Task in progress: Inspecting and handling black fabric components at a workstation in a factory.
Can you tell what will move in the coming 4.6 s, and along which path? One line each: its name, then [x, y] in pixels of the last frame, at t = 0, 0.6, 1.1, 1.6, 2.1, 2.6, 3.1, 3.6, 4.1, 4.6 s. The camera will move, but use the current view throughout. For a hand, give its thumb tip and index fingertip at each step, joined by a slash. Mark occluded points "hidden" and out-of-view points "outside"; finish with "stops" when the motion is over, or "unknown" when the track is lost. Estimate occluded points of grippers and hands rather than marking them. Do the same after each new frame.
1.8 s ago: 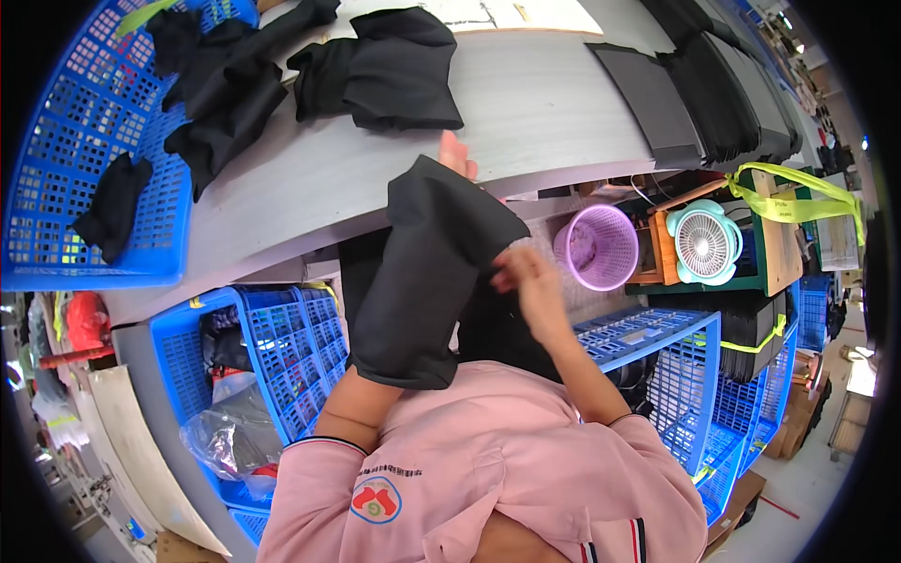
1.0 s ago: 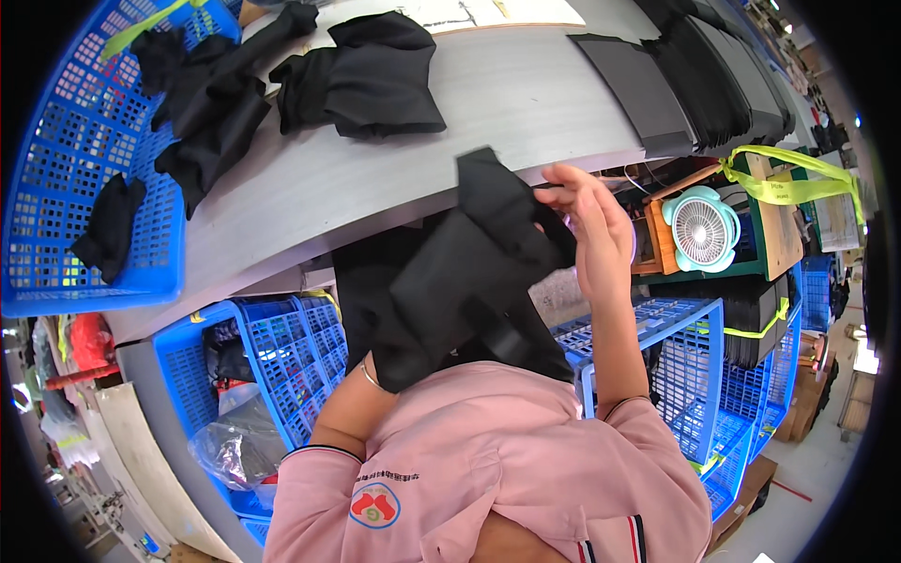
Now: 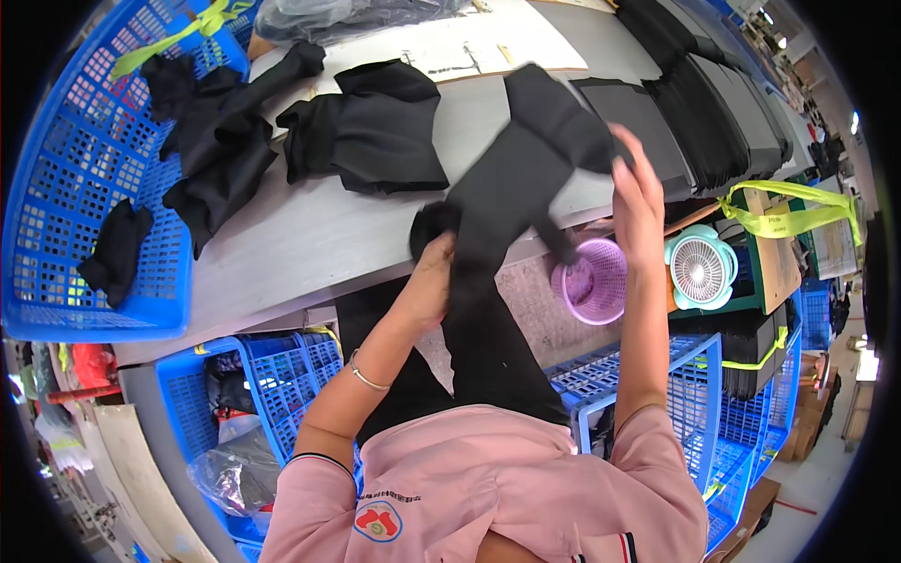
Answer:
black fabric sleeve with strap loop: [510, 180] [525, 149] [477, 129] [491, 146] [494, 135] [494, 135] [494, 135] [497, 123] [533, 175] [555, 199]
dark gray flat insert panel: [636, 127] [636, 127] [636, 127] [636, 127] [642, 124] [548, 269] [546, 270] [539, 276] hidden hidden
left hand: [465, 262]/[476, 242] [476, 194]/[452, 163] [458, 189]/[475, 173] [495, 154]/[491, 122] [489, 143]/[487, 121] [554, 295]/[565, 242] [552, 296]/[556, 279] [470, 179]/[482, 160] [545, 301]/[570, 279] [535, 288]/[525, 230]
right hand: [614, 168]/[607, 140] [502, 211]/[519, 190] [526, 183]/[538, 170] [567, 196]/[579, 185] [645, 142]/[648, 144] [567, 331]/[570, 321] [537, 337]/[561, 294] [550, 302]/[568, 253] [525, 250]/[526, 241] [566, 232]/[553, 216]

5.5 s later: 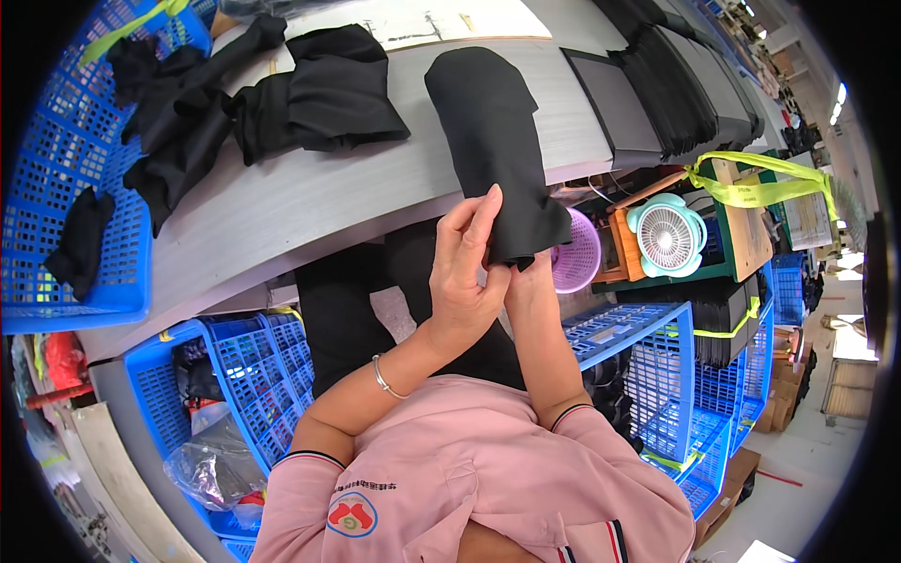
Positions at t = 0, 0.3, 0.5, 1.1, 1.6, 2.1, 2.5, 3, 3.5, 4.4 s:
black fabric sleeve with strap loop: [496, 155] [518, 144] [505, 146] [500, 146] [474, 132] [477, 159] [453, 236] [457, 300] [477, 303] hidden
left hand: [492, 256]/[497, 193] [472, 250]/[454, 194] [450, 243]/[442, 201] [441, 235]/[453, 222] [457, 236]/[448, 222] [418, 245]/[415, 216] [421, 223]/[432, 213] [430, 250]/[445, 249] [463, 289]/[467, 269] outside
right hand: [526, 198]/[508, 181] [505, 187]/[501, 174] [480, 200]/[490, 183] [462, 231]/[460, 211] [454, 207]/[458, 198] [471, 236]/[470, 214] [478, 329]/[473, 319] [489, 282]/[472, 271] [513, 296]/[519, 263] [613, 333]/[631, 319]

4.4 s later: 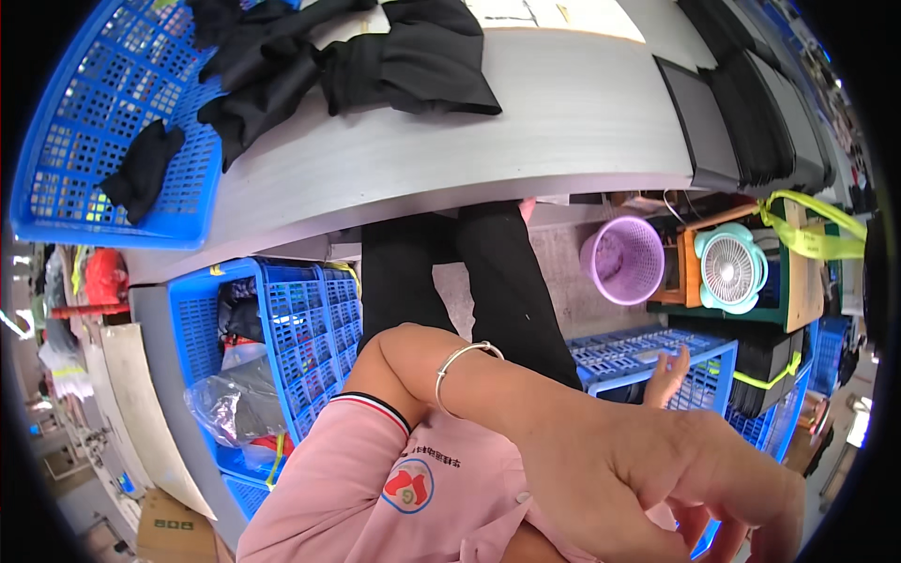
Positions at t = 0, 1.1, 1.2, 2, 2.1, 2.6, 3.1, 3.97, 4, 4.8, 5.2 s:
black fabric sleeve with strap loop: [429, 59] [516, 117] [527, 147] [557, 207] [548, 205] [472, 173] [491, 266] [530, 333] [529, 338] [493, 254] [532, 239]
right hand: [660, 354]/[679, 344] [515, 188]/[529, 168] [526, 175]/[536, 162] [548, 153]/[522, 172] [545, 164]/[510, 169] [481, 261]/[467, 236] [521, 275]/[567, 220] [499, 241]/[498, 246] [490, 245]/[490, 251] [584, 251]/[593, 235] [635, 197]/[614, 204]

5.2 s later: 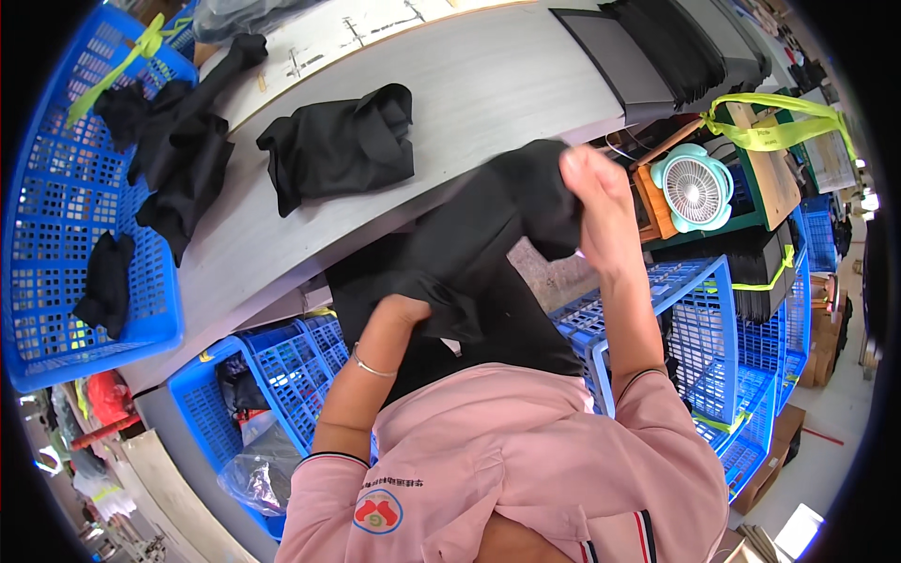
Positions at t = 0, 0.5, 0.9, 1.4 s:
black fabric sleeve with strap loop: [479, 236] [470, 224] [490, 262] [501, 93]
left hand: [466, 237]/[475, 192] [503, 230]/[500, 180] [498, 275]/[504, 236] [466, 163]/[478, 149]
right hand: [564, 162]/[546, 176] [547, 201]/[575, 155] [551, 221]/[541, 202] [586, 67]/[589, 56]

